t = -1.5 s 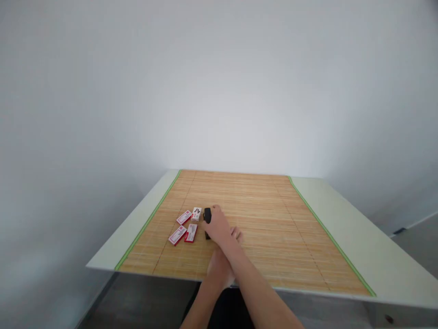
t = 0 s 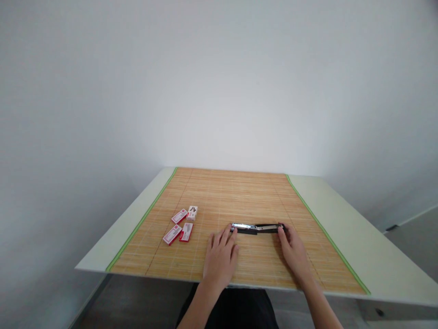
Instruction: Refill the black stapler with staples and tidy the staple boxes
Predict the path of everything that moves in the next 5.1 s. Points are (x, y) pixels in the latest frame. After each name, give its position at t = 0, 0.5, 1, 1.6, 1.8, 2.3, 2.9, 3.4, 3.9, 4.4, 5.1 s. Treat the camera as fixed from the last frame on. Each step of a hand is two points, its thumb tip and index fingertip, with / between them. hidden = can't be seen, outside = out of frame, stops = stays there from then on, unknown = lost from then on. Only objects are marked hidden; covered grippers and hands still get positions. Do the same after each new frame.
red and white staple box: (186, 232) (186, 232) (194, 236) (245, 248) (245, 249) (251, 251) (242, 250) (241, 252) (251, 252) (250, 253) (247, 254)
left hand: (236, 247)/(240, 230) (210, 241)/(207, 230) (193, 240)/(191, 233) (240, 255)/(243, 244) (243, 259)/(244, 245) (236, 258)/(234, 246) (236, 260)/(235, 246) (236, 260)/(234, 247) (236, 259)/(235, 246) (241, 263)/(239, 247) (237, 233)/(234, 222)
right hand: (283, 230)/(281, 224) (284, 226)/(284, 219) (288, 239)/(289, 233) (258, 248)/(255, 256) (256, 246)/(256, 256) (259, 258)/(256, 248) (246, 253)/(242, 251) (249, 249)/(245, 249) (263, 249)/(254, 250) (260, 259)/(257, 253) (247, 253)/(244, 252)

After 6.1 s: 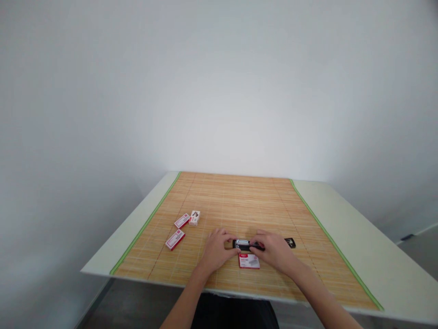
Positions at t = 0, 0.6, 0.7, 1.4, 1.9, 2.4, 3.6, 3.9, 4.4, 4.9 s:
black stapler: (262, 245) (263, 245) (263, 244) (246, 242) (267, 253) (265, 254) (254, 250) stops
red and white staple box: (249, 261) (249, 261) (249, 261) (249, 261) (249, 261) (237, 256) (244, 255) stops
red and white staple box: (175, 239) (175, 239) (175, 239) (175, 239) (175, 239) (175, 239) (175, 239) (176, 239) (200, 247) (241, 254)
left hand: (241, 251)/(239, 241) (241, 252)/(238, 241) (242, 252)/(239, 241) (242, 250)/(238, 244) (240, 252)/(241, 239) (246, 273)/(242, 245) (243, 271)/(237, 232) (170, 252)/(177, 228) (203, 256)/(200, 240) (244, 270)/(246, 247)
right hand: (252, 248)/(251, 248) (294, 240)/(292, 228) (292, 243)/(285, 235) (242, 247)/(241, 243) (264, 241)/(263, 230) (266, 243)/(263, 232) (262, 238)/(262, 228) (265, 238)/(264, 229) (264, 238)/(261, 230) (256, 240)/(254, 231)

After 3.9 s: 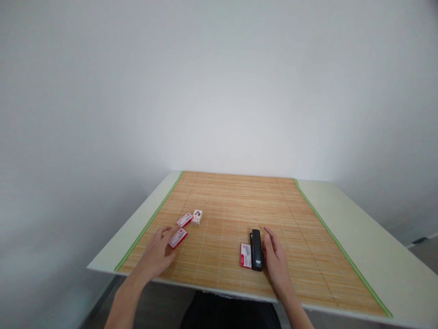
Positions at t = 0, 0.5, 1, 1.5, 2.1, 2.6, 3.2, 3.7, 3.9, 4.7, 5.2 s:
red and white staple box: (178, 238) (202, 246) (243, 253) (246, 255) (246, 256) (246, 256) hidden hidden hidden hidden hidden
red and white staple box: (185, 220) (185, 220) (185, 220) (185, 220) (186, 222) (199, 236) (245, 255) stops
small white staple box: (197, 217) (197, 217) (197, 217) (197, 217) (197, 217) (197, 217) (197, 217) (197, 217) (201, 216) (242, 231) (243, 234)
left hand: (172, 250)/(180, 226) (204, 255)/(202, 239) (246, 270)/(247, 247) (251, 275)/(251, 250) (187, 228)/(190, 214) (203, 240)/(199, 228) (245, 270)/(248, 246) (205, 215)/(204, 213) (201, 211)/(200, 210) (241, 234)/(239, 225) (245, 247)/(241, 235)
right hand: (267, 238)/(266, 229) (266, 238)/(263, 230) (258, 240)/(256, 231) (257, 241)/(254, 230) (264, 239)/(259, 231) (262, 239)/(257, 231) (259, 240)/(256, 232) (264, 239)/(260, 230) (263, 239)/(259, 231) (251, 272)/(259, 243) (252, 269)/(255, 243)

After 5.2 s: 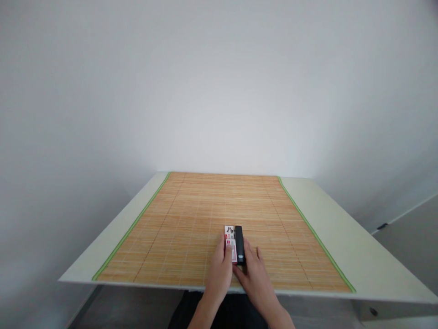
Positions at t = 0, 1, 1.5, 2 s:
black stapler: (240, 245) (289, 236) (286, 231) (287, 231)
red and white staple box: (231, 250) (283, 240) (282, 237) (281, 235)
small white staple box: (229, 231) (276, 225) (275, 223) (274, 220)
left hand: (230, 244)/(227, 232) (288, 246)/(284, 225) unknown
right hand: (238, 265)/(241, 239) (289, 254)/(286, 235) (288, 248)/(284, 230) (287, 247)/(284, 230)

